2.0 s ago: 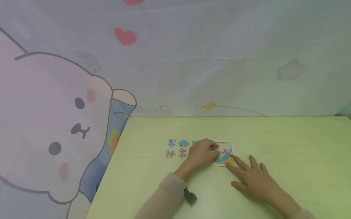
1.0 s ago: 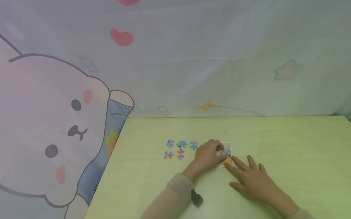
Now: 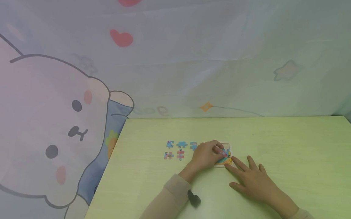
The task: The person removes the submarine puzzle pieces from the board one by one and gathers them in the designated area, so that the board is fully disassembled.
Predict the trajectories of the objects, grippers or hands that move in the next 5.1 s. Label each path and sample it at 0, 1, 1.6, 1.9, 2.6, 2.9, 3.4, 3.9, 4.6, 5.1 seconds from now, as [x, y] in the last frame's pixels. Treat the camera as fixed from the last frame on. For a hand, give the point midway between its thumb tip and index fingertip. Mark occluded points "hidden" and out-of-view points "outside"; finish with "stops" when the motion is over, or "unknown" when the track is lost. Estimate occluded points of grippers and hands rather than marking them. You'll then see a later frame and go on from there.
pink and blue puzzle piece: [225, 153] [197, 155] [194, 155] [193, 155] hidden hidden hidden hidden hidden hidden
left hand: [220, 150] [194, 150] [189, 151] [188, 151] [198, 151] [205, 154] [209, 156] stops

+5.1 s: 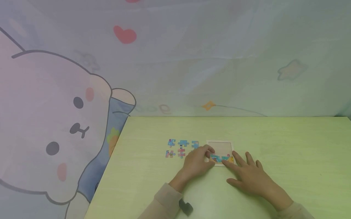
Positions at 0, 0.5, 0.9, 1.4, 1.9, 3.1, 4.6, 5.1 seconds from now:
blue and orange corner puzzle piece: [214, 158] [212, 158] [200, 160] [178, 161] [169, 164] hidden [168, 165] [168, 165]
left hand: [210, 154] [208, 154] [197, 156] [176, 157] [168, 160] [185, 156] [215, 157] [215, 157]

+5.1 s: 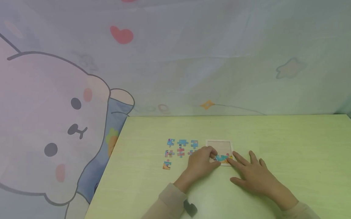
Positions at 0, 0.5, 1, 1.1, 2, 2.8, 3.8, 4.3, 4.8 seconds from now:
turquoise edge puzzle piece: [221, 159] [221, 158] [213, 159] [210, 160] [181, 166] stops
left hand: [215, 156] [215, 154] [208, 155] [205, 156] [177, 162] [175, 163] [204, 156] [222, 155] [224, 156]

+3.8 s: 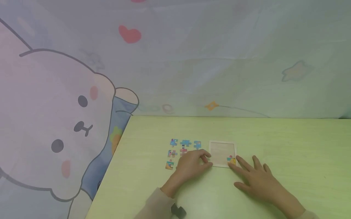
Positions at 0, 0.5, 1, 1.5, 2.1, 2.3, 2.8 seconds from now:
left hand: [207, 157] [225, 156] stops

